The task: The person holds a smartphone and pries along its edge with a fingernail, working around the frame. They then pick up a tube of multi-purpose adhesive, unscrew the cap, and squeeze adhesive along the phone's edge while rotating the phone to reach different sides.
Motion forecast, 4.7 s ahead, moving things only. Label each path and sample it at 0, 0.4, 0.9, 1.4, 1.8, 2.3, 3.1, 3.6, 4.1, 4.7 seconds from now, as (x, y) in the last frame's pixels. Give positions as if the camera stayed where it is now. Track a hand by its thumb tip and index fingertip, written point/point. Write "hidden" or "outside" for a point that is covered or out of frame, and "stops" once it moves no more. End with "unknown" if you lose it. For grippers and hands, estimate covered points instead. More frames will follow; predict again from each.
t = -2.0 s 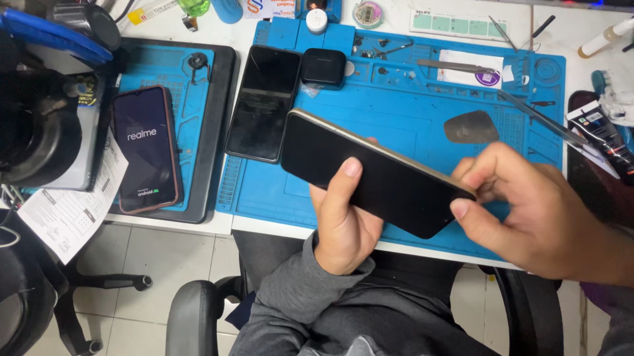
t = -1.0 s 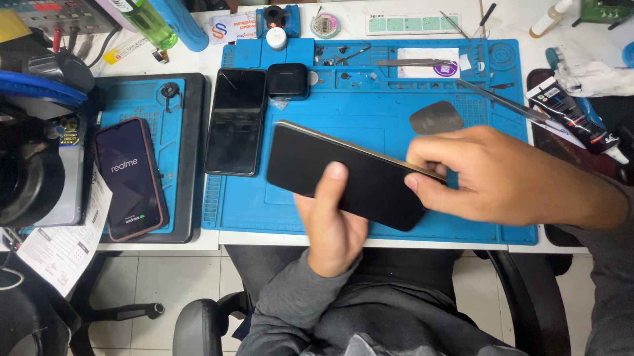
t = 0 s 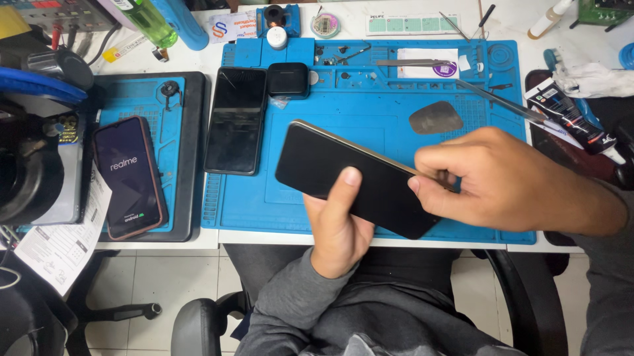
gold-framed smartphone with black screen: (361, 179) (356, 177) (368, 183) (370, 187) (368, 183) (378, 188) (374, 187) (365, 187) (366, 188) (370, 191)
left hand: (352, 174)/(340, 144) (343, 173)/(328, 143) (366, 180)/(353, 150) (367, 183)/(354, 152) (361, 180)/(352, 153) (381, 188)/(371, 156) (348, 161)/(324, 129) (346, 164)/(317, 130) (351, 166)/(324, 131) (360, 173)/(328, 134)
right hand: (415, 195)/(443, 195) (415, 201)/(409, 182) (410, 191)/(432, 186) (415, 197)/(430, 189) (429, 203)/(425, 189) (416, 201)/(447, 195) (414, 226)/(452, 221) (401, 220)/(437, 219) (400, 219)/(424, 226) (401, 210)/(440, 213)

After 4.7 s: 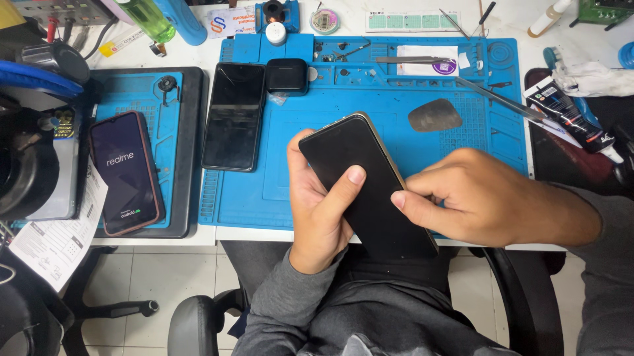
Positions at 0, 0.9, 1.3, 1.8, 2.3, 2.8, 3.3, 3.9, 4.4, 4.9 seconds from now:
gold-framed smartphone with black screen: (369, 189) (384, 198) (386, 199) (378, 194) (386, 193) (390, 198) (390, 198) (395, 200) (388, 192) (380, 195)
left hand: (359, 170)/(326, 131) (382, 189)/(347, 147) (390, 195)/(355, 155) (391, 199)/(356, 159) (398, 203)/(372, 169) (383, 195)/(377, 179) (378, 194)/(378, 177) (384, 202)/(382, 185) (377, 196)/(373, 178) (369, 194)/(366, 179)
right hand: (399, 208)/(438, 211) (408, 191)/(443, 203) (412, 186)/(453, 197) (414, 176)/(448, 181) (421, 181)/(429, 163) (418, 202)/(424, 183) (414, 201)/(422, 184) (403, 213)/(423, 195) (418, 193)/(419, 183) (421, 192)/(422, 176)

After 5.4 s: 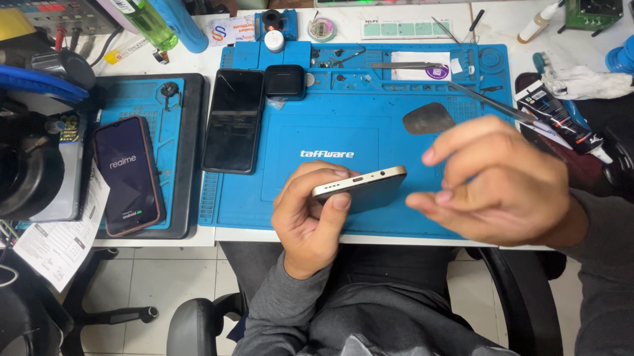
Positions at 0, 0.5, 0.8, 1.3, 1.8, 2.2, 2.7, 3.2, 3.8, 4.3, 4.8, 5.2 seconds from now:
gold-framed smartphone with black screen: (361, 191) (368, 191) (383, 199) (379, 194) (382, 195) (377, 193) (372, 191) (380, 193) (375, 190) stops
left hand: (346, 193)/(341, 175) (356, 191)/(353, 174) (374, 200)/(370, 183) (369, 195)/(365, 179) (371, 196)/(367, 180) (363, 192)/(361, 178) (361, 187)/(358, 169) (367, 194)/(366, 177) (370, 193)/(361, 169) (350, 201)/(311, 149) (308, 170)/(280, 133) (360, 191)/(353, 171)
right hand: (407, 204)/(445, 198) (405, 191)/(400, 170) (398, 205)/(420, 183) (409, 195)/(412, 175) (429, 171)/(433, 159) (419, 182)/(431, 168) (400, 187)/(395, 169) (400, 200)/(405, 182) (397, 192)/(401, 176) stops

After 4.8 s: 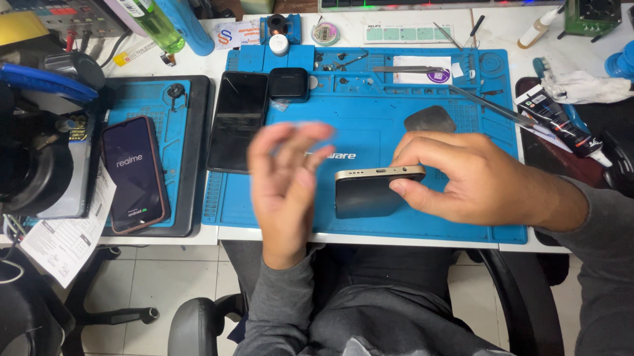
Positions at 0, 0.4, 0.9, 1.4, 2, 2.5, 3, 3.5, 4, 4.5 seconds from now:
left hand: (310, 171)/(284, 134) (361, 192)/(355, 172) (365, 192)/(354, 167) (270, 164)/(233, 142) (370, 192)/(365, 169) (369, 192)/(365, 170) (370, 199)/(365, 172) unknown
right hand: (397, 192)/(402, 178) (398, 197)/(402, 180) (396, 197)/(400, 180) (396, 194)/(402, 178) (401, 192)/(404, 179) (401, 192)/(402, 179) (400, 189)/(404, 178) (401, 192)/(404, 177) (404, 173)/(408, 160) (409, 172)/(403, 148)

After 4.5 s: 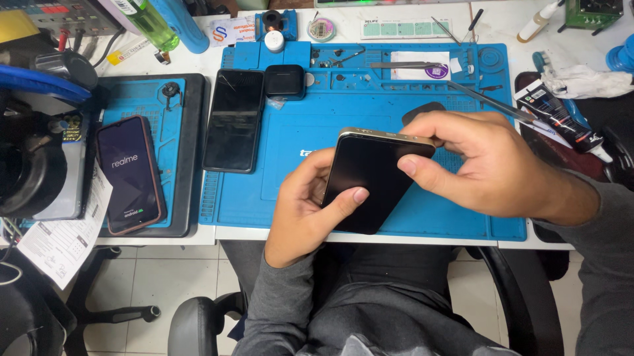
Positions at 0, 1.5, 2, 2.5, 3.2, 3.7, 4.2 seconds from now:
gold-framed smartphone with black screen: (376, 180) (386, 181) (394, 183) (403, 187) (414, 180) (414, 181) (401, 175)
left hand: (364, 195)/(357, 156) (363, 191)/(360, 148) (370, 193)/(369, 153) (383, 198)/(386, 156) (402, 188)/(398, 153) (402, 191)/(401, 158) (386, 183)/(382, 151)
right hand: (407, 170)/(401, 145) (423, 157)/(418, 140) (426, 161)/(414, 144) (427, 164)/(416, 151) (413, 148)/(414, 137) (416, 154)/(431, 150) (448, 113)/(460, 109)

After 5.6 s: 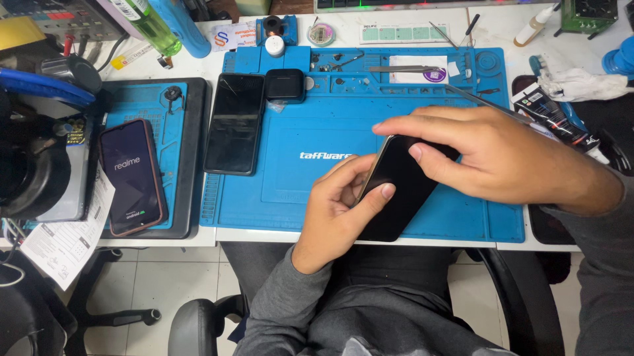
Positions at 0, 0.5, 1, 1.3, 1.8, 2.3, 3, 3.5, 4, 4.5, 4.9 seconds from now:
gold-framed smartphone with black screen: (399, 185) (342, 158) (302, 162) (303, 159) (320, 164) (337, 166) (356, 175) (359, 177) (372, 184) (379, 189) (387, 194)
left hand: (390, 191)/(391, 159) (253, 197)/(283, 124) (295, 162)/(247, 135) (294, 158)/(254, 130) (313, 162)/(282, 130) (332, 161)/(314, 128) (355, 169)/(335, 126) (361, 174)/(335, 132) (376, 179)/(348, 136) (390, 187)/(359, 143) (398, 191)/(370, 147)
right hand: (415, 157)/(384, 130) (412, 124)/(401, 83) (384, 186)/(389, 158) (385, 186)/(389, 164) (388, 201)/(396, 191) (395, 211)/(418, 207) (410, 214)/(438, 209) (402, 207)/(436, 210) (396, 194)/(433, 199) (400, 185)/(432, 191) (401, 174)/(429, 181)

